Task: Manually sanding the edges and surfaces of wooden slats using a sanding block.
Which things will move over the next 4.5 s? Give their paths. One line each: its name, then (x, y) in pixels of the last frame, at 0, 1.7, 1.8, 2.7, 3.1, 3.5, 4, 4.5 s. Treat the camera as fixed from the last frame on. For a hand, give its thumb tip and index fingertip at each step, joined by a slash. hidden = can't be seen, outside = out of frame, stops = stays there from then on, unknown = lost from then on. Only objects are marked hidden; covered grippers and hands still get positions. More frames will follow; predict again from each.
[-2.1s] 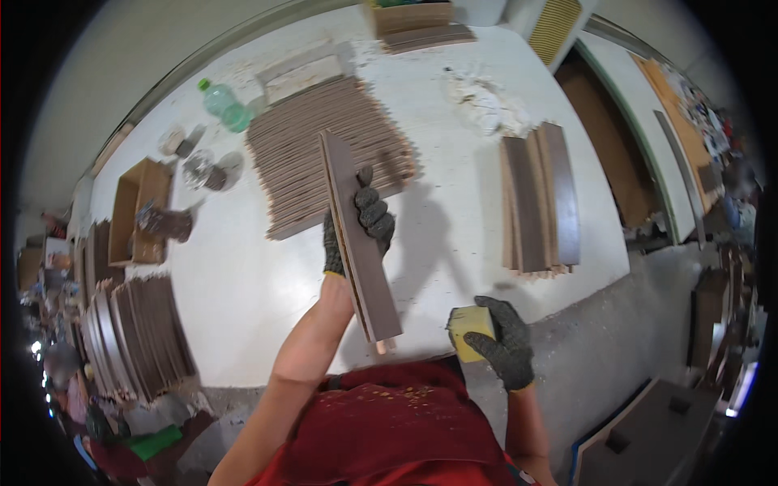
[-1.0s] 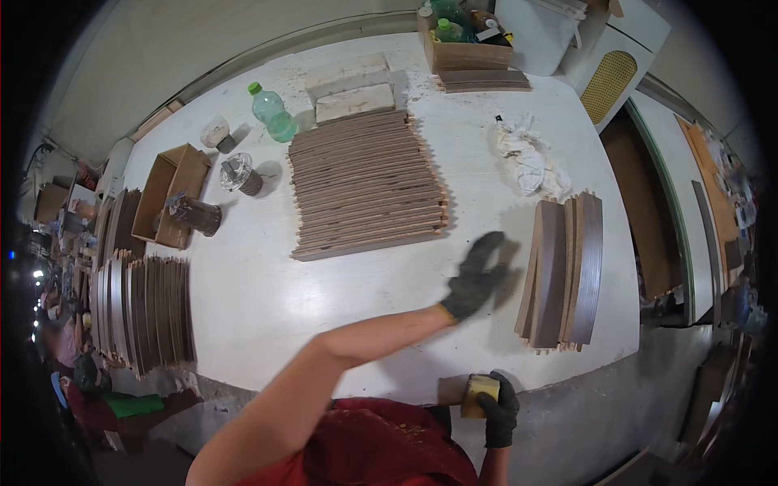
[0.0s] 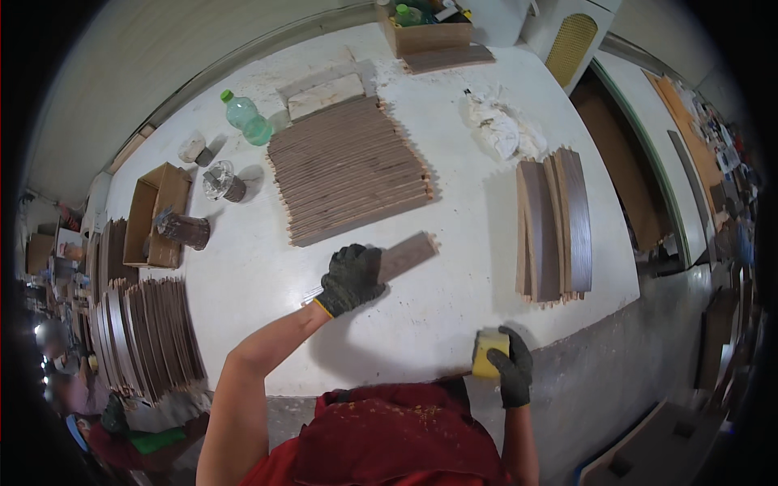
yellow sanding block: (490, 354) (489, 321) (488, 319) (476, 291) (467, 333) (405, 366) (440, 356) (434, 353)
brown wooden slat: (372, 270) (388, 292) (386, 293) (379, 313) (358, 265) (369, 269) (356, 262) (354, 263)
left hand: (380, 286)/(379, 253) (388, 319)/(381, 276) (387, 321)/(380, 278) (368, 355)/(390, 306) (340, 225)/(364, 225) (351, 226)/(381, 226) (325, 219)/(371, 205) (319, 220)/(362, 206)
right hand: (489, 352)/(499, 330) (481, 325)/(501, 292) (482, 323)/(504, 288) (470, 294)/(491, 257) (460, 340)/(486, 297) (399, 384)/(404, 341) (429, 372)/(449, 332) (430, 370)/(433, 334)

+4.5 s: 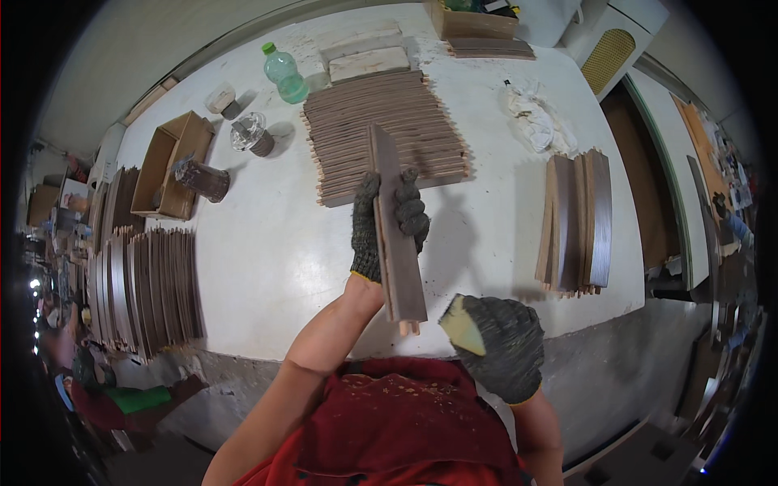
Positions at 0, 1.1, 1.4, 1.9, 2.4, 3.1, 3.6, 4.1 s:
yellow sanding block: (464, 326) (459, 337) (509, 321) (466, 334) (495, 334) (484, 335) (490, 334) (495, 331)
brown wooden slat: (396, 225) (444, 237) (435, 235) (441, 234) (494, 237) (564, 221) (570, 220) (570, 220)
brown wooden slat: (365, 196) (365, 196) (365, 196) (365, 196) (365, 196) (365, 196) (412, 182) (416, 212)
left hand: (369, 176)/(413, 170) (454, 224)/(434, 195) (443, 221)/(434, 195) (450, 224)/(436, 192) (478, 221)/(485, 209) (572, 219)/(546, 192) (391, 228)/(400, 192) (405, 239)/(408, 204)
right hand: (456, 344)/(468, 306) (469, 366)/(453, 324) (508, 335)/(513, 296) (468, 363)/(461, 320) (492, 330)/(505, 307) (481, 334)/(494, 313) (488, 332)/(500, 312) (494, 329)/(504, 308)

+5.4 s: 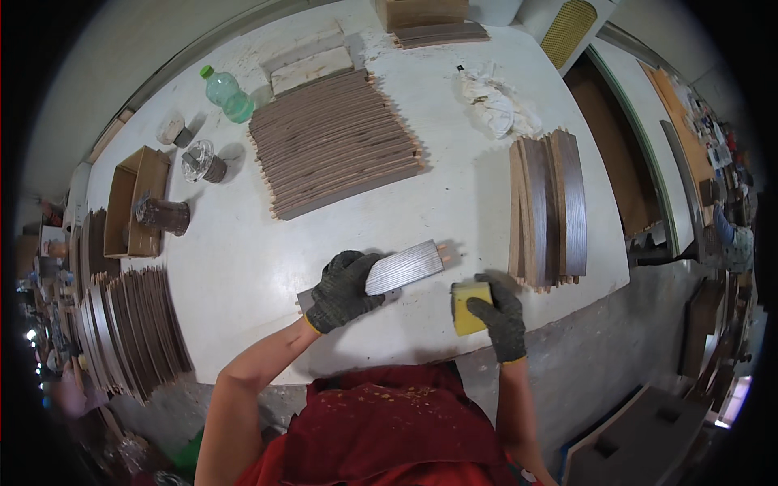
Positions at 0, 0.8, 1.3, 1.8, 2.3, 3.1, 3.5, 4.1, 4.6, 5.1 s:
yellow sanding block: (472, 307) (465, 295) (492, 298) (471, 323) (443, 335) (480, 337) (481, 343) (432, 354) (494, 325) (470, 339)
brown wooden slat: (374, 278) (386, 329) (340, 263) (366, 256) (368, 254) (395, 257) (404, 267) (410, 260) (389, 251) (424, 236)
left hand: (383, 296)/(380, 256) (389, 360)/(397, 307) (362, 269)/(347, 234) (341, 209)/(353, 207) (350, 211)/(359, 209) (342, 207)/(375, 209) (383, 223)/(402, 223) (416, 250)/(407, 228) (394, 237)/(390, 213) (412, 210)/(430, 208)
right hand: (469, 304)/(477, 278) (447, 312)/(479, 265) (495, 300)/(509, 258) (460, 342)/(491, 294) (458, 351)/(428, 328) (503, 319)/(463, 286) (511, 331)/(470, 297) (445, 379)/(426, 336) (491, 335)/(500, 300) (468, 342)/(474, 311)

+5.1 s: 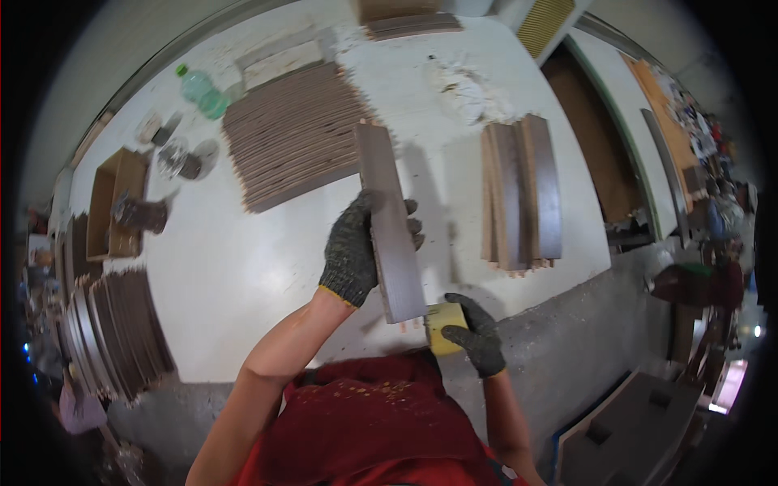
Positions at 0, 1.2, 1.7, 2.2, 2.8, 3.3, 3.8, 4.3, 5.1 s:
yellow sanding block: (445, 328) (441, 325) (447, 323) (418, 253) (426, 232) (438, 276) (418, 257) (455, 289) (379, 265)
brown wooden slat: (391, 222) (517, 190) stops
brown wooden slat: (316, 187) (314, 182) (326, 200) (338, 265) (338, 265) (336, 270) (338, 269) (343, 271) (336, 342)
left hand: (378, 196)/(398, 195) (329, 213)/(319, 174) (340, 220)/(327, 180) (351, 282)/(343, 246) (352, 285)/(343, 248) (355, 286)/(345, 249) (355, 285)/(345, 249) (346, 296)/(334, 254) (330, 373)/(327, 321)
right hand: (443, 331)/(448, 299) (440, 325)/(441, 298) (449, 320)/(447, 295) (413, 249)/(430, 222) (423, 220)/(423, 217) (430, 269)/(435, 255) (412, 257)/(417, 229) (453, 289)/(461, 258) (375, 279)/(386, 224)

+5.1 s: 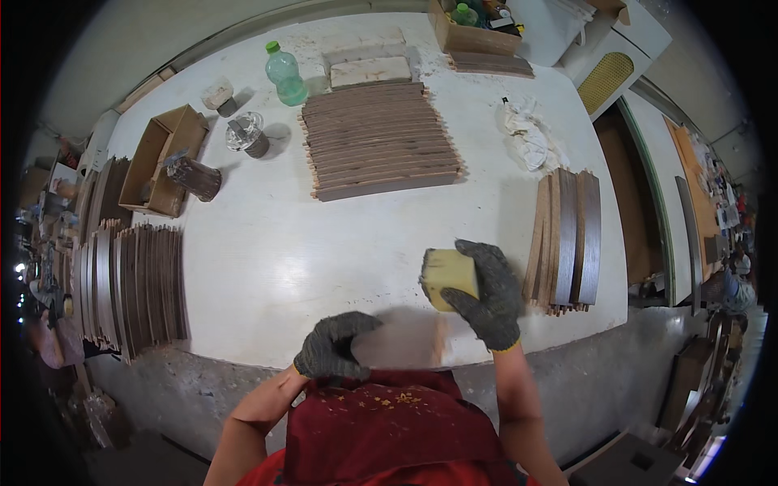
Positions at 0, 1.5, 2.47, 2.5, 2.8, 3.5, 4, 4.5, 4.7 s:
yellow sanding block: (449, 279) (397, 339) (443, 331) (439, 334) (381, 356) (463, 318) (468, 319) (476, 335) (433, 360)
brown wooden slat: (391, 344) (349, 248) (348, 246) (349, 246) (354, 241) (330, 243) (350, 244) (381, 272) (386, 265)
left hand: (370, 374)/(378, 324) (353, 245)/(328, 209) (354, 243)/(330, 203) (353, 242)/(330, 202) (362, 242)/(340, 200) (331, 237)/(326, 201) (317, 224)/(355, 214) (373, 243)/(391, 236) (384, 242)/(392, 235)
right hand: (441, 291)/(462, 245) (414, 358)/(388, 325) (441, 343)/(441, 299) (441, 347)/(445, 300) (400, 375)/(377, 337) (460, 327)/(470, 289) (463, 327)/(475, 291) (472, 349)/(493, 299) (435, 383)/(433, 338)

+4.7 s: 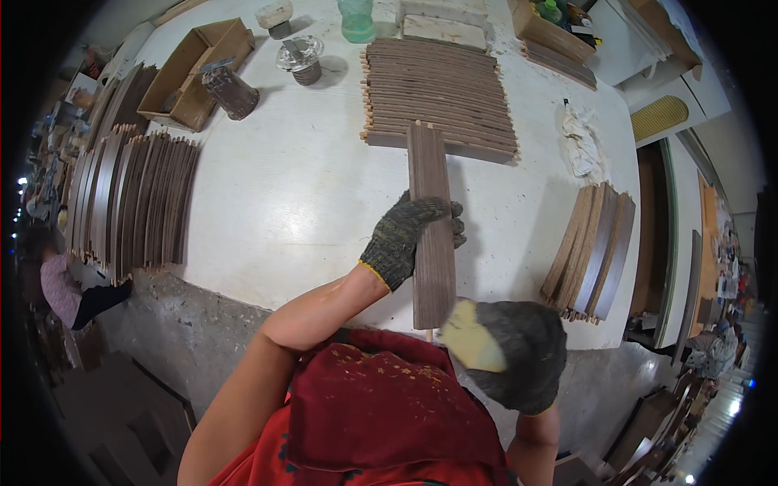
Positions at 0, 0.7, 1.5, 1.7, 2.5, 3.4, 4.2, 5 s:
yellow sanding block: (472, 337) (475, 328) (502, 324) (485, 300) (478, 319) (461, 322) (468, 316) (471, 318)
brown wooden slat: (432, 226) (427, 214) (405, 186) (406, 182) (444, 191) (594, 250) stops
brown wooden slat: (450, 148) (450, 148) (450, 148) (450, 148) (450, 148) (450, 148) (441, 152) (438, 184)
brown wooden slat: hidden hidden hidden hidden hidden hidden (444, 142) (443, 163)
left hand: (438, 201)/(444, 197) (436, 189)/(437, 182) (407, 167)/(407, 147) (409, 170)/(409, 144) (423, 160)/(441, 160) (590, 248)/(578, 220) (430, 186)/(452, 146) (446, 176)/(445, 145)
right hand: (464, 361)/(482, 314) (473, 351)/(483, 304) (488, 340)/(524, 286) (468, 313)/(506, 271) (481, 315)/(489, 292) (467, 314)/(471, 297) (468, 313)/(479, 292) (473, 316)/(480, 293)

